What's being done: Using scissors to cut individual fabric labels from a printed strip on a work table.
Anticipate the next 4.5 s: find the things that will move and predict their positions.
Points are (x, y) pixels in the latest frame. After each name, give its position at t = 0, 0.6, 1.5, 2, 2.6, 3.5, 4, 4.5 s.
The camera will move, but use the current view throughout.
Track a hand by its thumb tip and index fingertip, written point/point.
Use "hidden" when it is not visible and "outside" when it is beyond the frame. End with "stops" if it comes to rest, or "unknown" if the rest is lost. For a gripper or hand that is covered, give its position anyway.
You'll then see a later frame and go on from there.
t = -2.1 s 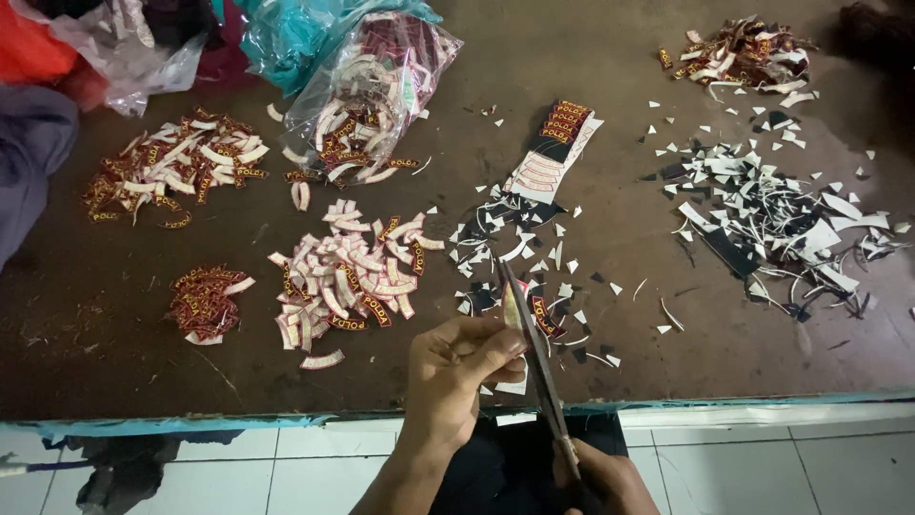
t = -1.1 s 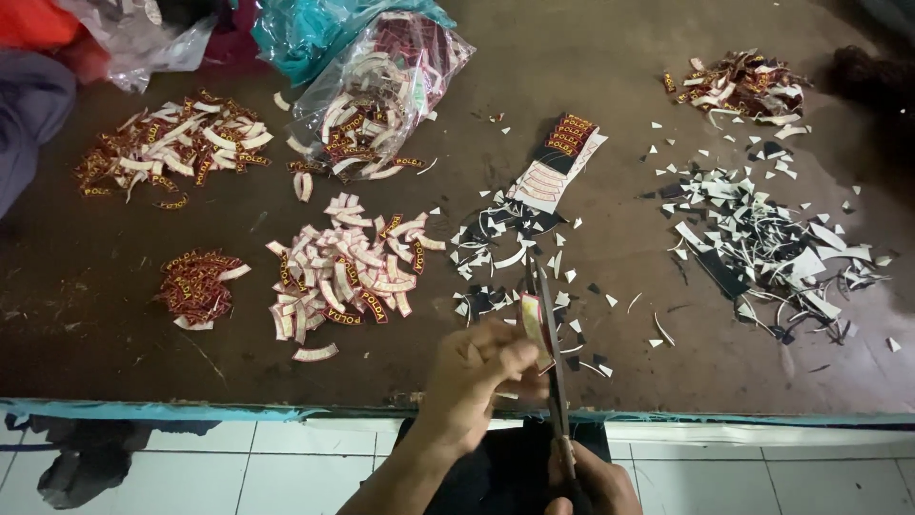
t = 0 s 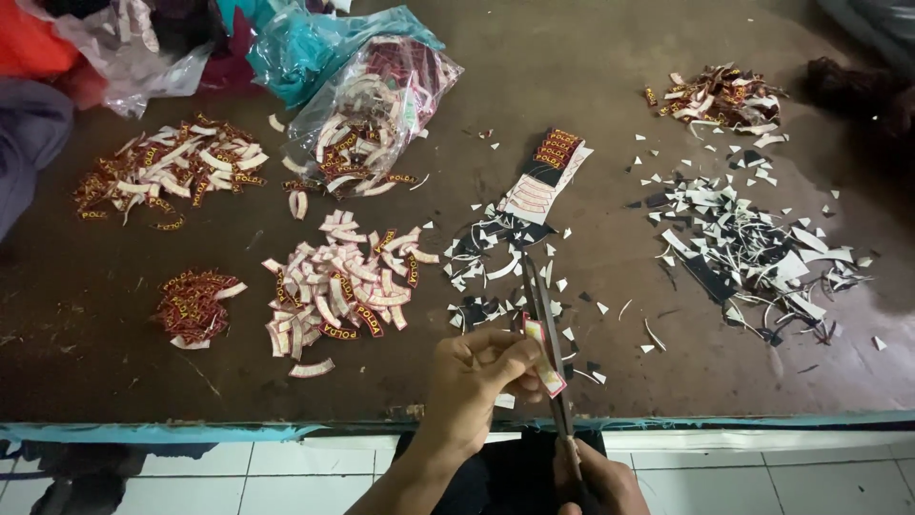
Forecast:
large metal scissors: (555, 383) (557, 385) (617, 398) (618, 406) (598, 408) (555, 402) (544, 410) (542, 407)
curved fabric label: (534, 333) (534, 333) (534, 333) (524, 326) (522, 278) (512, 338) (507, 349) (502, 350)
left hand: (533, 348)/(540, 354) (537, 348)/(545, 345) (415, 292)/(411, 271) (519, 301)/(519, 309) (515, 273)/(520, 279) (510, 341)/(518, 323) (507, 360)/(514, 356) (504, 360)/(514, 355)
right hand: (555, 480)/(556, 478) (549, 481)/(574, 488) (590, 472)/(610, 476) (610, 472)/(614, 474) (575, 474)/(578, 488) (562, 491)/(567, 502) (558, 511)/outside (558, 510)/(557, 514)

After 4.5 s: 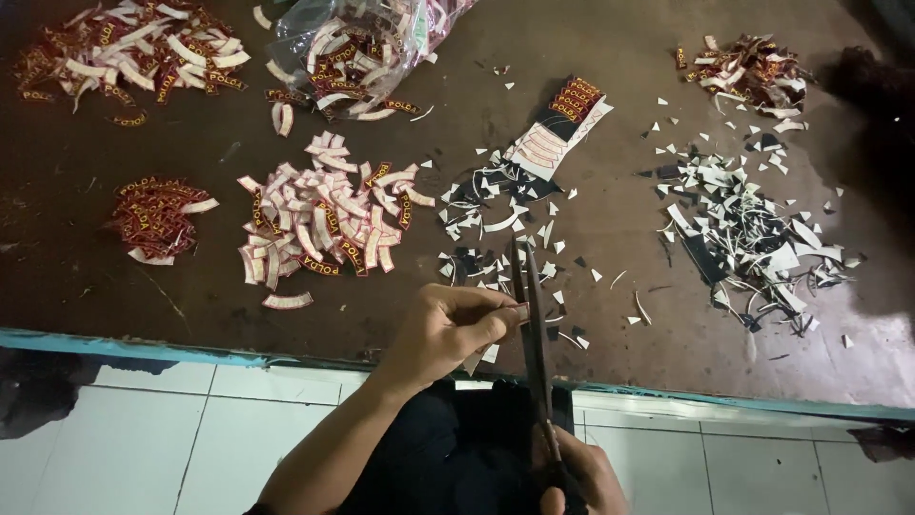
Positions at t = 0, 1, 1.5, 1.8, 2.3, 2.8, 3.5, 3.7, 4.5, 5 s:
large metal scissors: (539, 372) (554, 360) (547, 356) (543, 353) (537, 349) (535, 355) (538, 352) (537, 353) (540, 354) (550, 350)
curved fabric label: (512, 310) (494, 284) (496, 262) (506, 271) (497, 282) (491, 282) (493, 283) (493, 283) (492, 280) (482, 266)
left hand: (514, 322)/(524, 317) (491, 282)/(505, 272) (502, 281)/(507, 271) (511, 288)/(514, 279) (515, 300)/(518, 293) (512, 300)/(513, 289) (512, 298)/(515, 292) (514, 297)/(516, 288) (507, 303)/(514, 292) (494, 283)/(505, 275)
right hand: (548, 476)/(538, 475) (544, 453)/(545, 464) unknown

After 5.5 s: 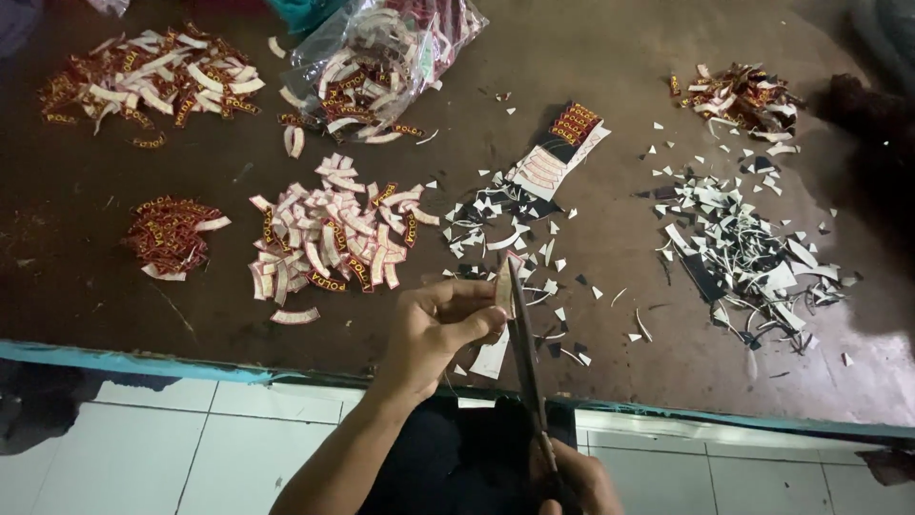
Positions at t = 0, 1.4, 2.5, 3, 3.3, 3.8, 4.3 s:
large metal scissors: (529, 383) (533, 374) (537, 371) (542, 374) (542, 374) (546, 369) (550, 363)
curved fabric label: (503, 290) (513, 300) (518, 317) (525, 331) (533, 341) (536, 339) (535, 332)
left hand: (498, 320)/(498, 295) (511, 335)/(511, 314) (506, 326)/(514, 316) (516, 330)/(525, 321) (522, 344)/(530, 334) (524, 338)/(534, 327) (522, 327)/(539, 324)
right hand: (540, 483)/(534, 485) (535, 475)/(537, 479) (528, 474)/(537, 470) (531, 477)/(541, 475) (529, 478)/(540, 473) (526, 468)/(549, 472) (517, 447)/(546, 455)

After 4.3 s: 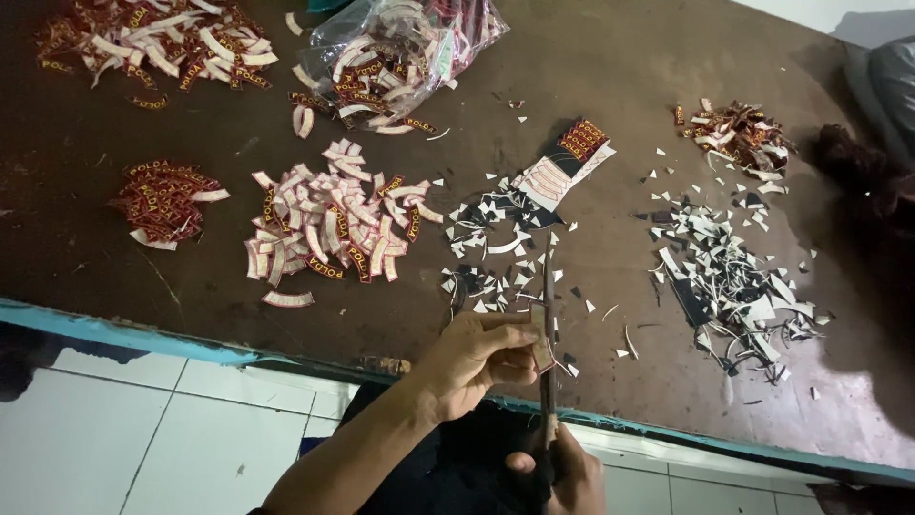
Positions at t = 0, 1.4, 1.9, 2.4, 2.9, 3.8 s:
large metal scissors: (548, 372) (584, 398) (624, 298) (654, 155) (646, 144) (781, 95)
maroon POLDA label strip with white backing: (578, 145) (578, 145) (578, 145) (578, 145) (588, 168) (632, 180)
white label strip with red outlines: (553, 176) (553, 176) (553, 176) (566, 175) (560, 197) (598, 155)
left hand: (531, 334)/(546, 333) (405, 283)/(402, 261) (527, 264)/(525, 243) (560, 185)/(565, 171) (567, 164)/(559, 159) (613, 124)/(608, 136)
right hand: (509, 453)/(534, 462) (559, 442)/(559, 460) (587, 350)/(591, 345) (612, 172)/(610, 177) (603, 172)/(611, 165) (689, 162)/(675, 142)

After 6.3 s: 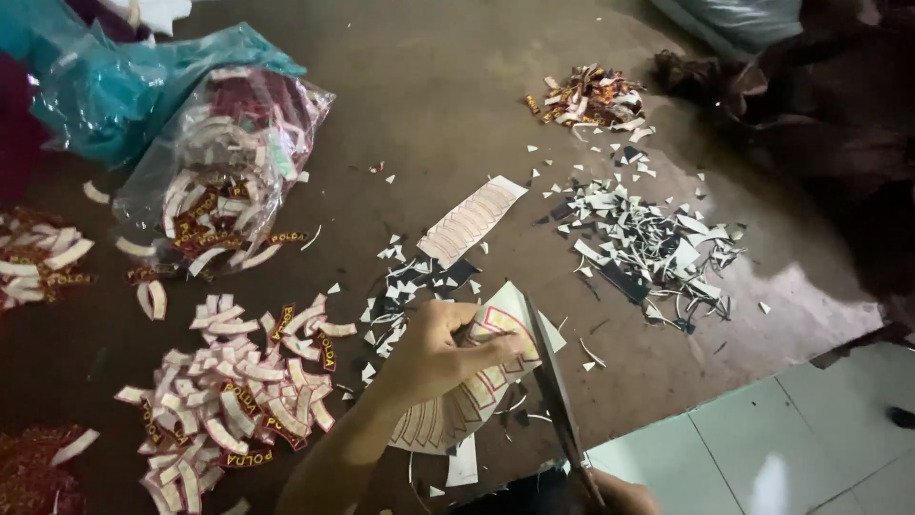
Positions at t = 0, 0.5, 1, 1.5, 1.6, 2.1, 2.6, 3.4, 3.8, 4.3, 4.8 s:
large metal scissors: (560, 415) (557, 412) (561, 416) (564, 414) (564, 414) (565, 411) (565, 414) (578, 417) (578, 412) (583, 415) (575, 414)
maroon POLDA label strip with white backing: (465, 375) (450, 378) (462, 379) (463, 380) (465, 381) (461, 383) (456, 387) (463, 397) (458, 397) (444, 391) (443, 399)
left hand: (519, 350)/(495, 367) (505, 358)/(507, 362) (514, 357)/(513, 368) (519, 354)/(494, 370) (519, 349)/(513, 364) (517, 355)/(499, 372) (513, 357)/(522, 363) (523, 367)/(497, 377) (519, 360)/(503, 345) (513, 357)/(520, 361) (511, 367)/(511, 380)
right hand: (573, 489)/(571, 487) (559, 502)/(573, 507) (570, 514)/(580, 514) (560, 506)/outside (563, 514)/(586, 512) (564, 507)/(582, 510) (573, 507)/outside (579, 491)/(593, 510) (574, 513)/(614, 514) (591, 507)/outside outside/(612, 514)

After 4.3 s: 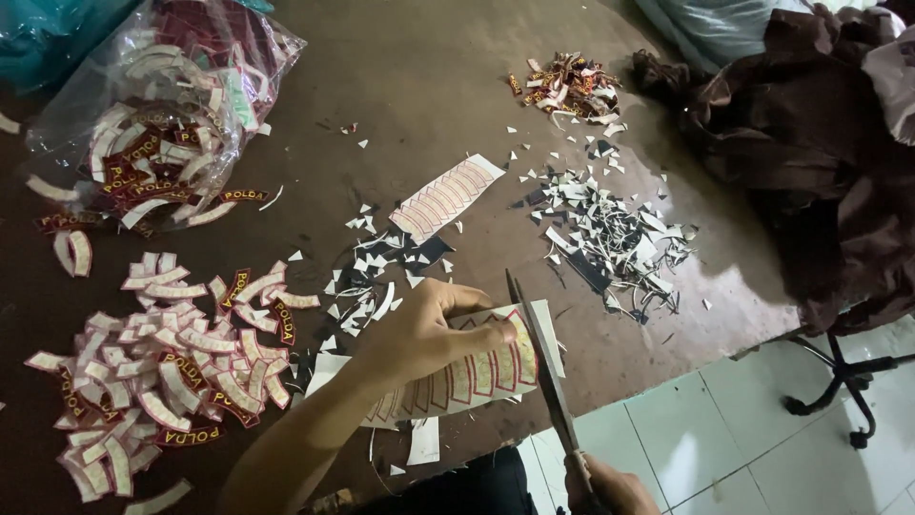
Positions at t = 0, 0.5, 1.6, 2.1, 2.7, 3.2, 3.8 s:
maroon POLDA label strip with white backing: (443, 372) (442, 379) (436, 385) (423, 388) (419, 386) stops
left hand: (512, 339)/(511, 344) (508, 350)/(501, 362) (508, 351)/(517, 349) (500, 351)/(510, 361) (500, 350)/(503, 348) (500, 347)/(508, 351) (499, 338)/(499, 354)
right hand: (556, 484)/(574, 494) (567, 502)/(580, 492) (555, 454)/(574, 483) (570, 507)/(578, 496) (564, 491)/(581, 495) (563, 508)/(578, 494) (571, 497)/(576, 492)

